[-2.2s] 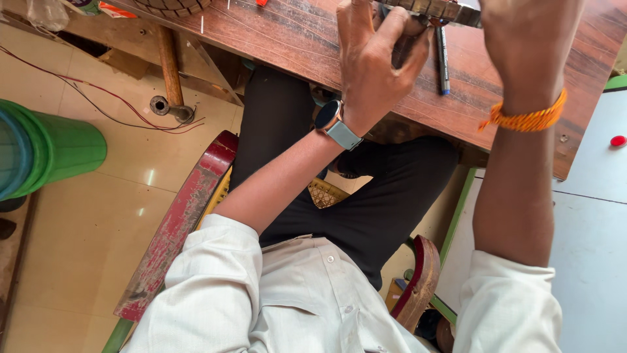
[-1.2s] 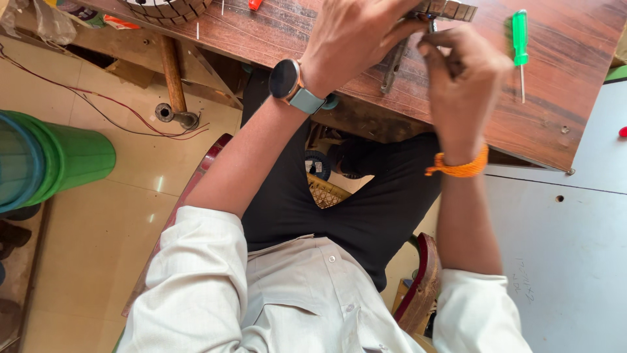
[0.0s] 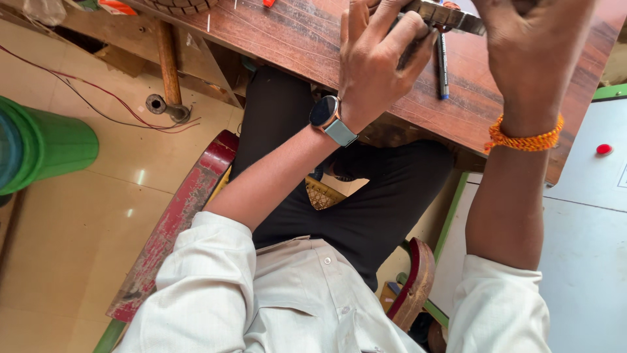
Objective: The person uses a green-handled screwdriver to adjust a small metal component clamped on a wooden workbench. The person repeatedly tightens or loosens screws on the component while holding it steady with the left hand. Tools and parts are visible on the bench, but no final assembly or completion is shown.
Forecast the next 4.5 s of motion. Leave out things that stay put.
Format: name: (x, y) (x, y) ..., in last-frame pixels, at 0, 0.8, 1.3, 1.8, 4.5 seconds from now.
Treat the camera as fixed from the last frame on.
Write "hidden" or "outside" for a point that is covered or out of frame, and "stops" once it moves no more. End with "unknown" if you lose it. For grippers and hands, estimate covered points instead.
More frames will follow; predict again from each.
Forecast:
round slotted metal component (motor stator): (439, 15) (441, 16) (443, 17) (446, 19) (446, 29)

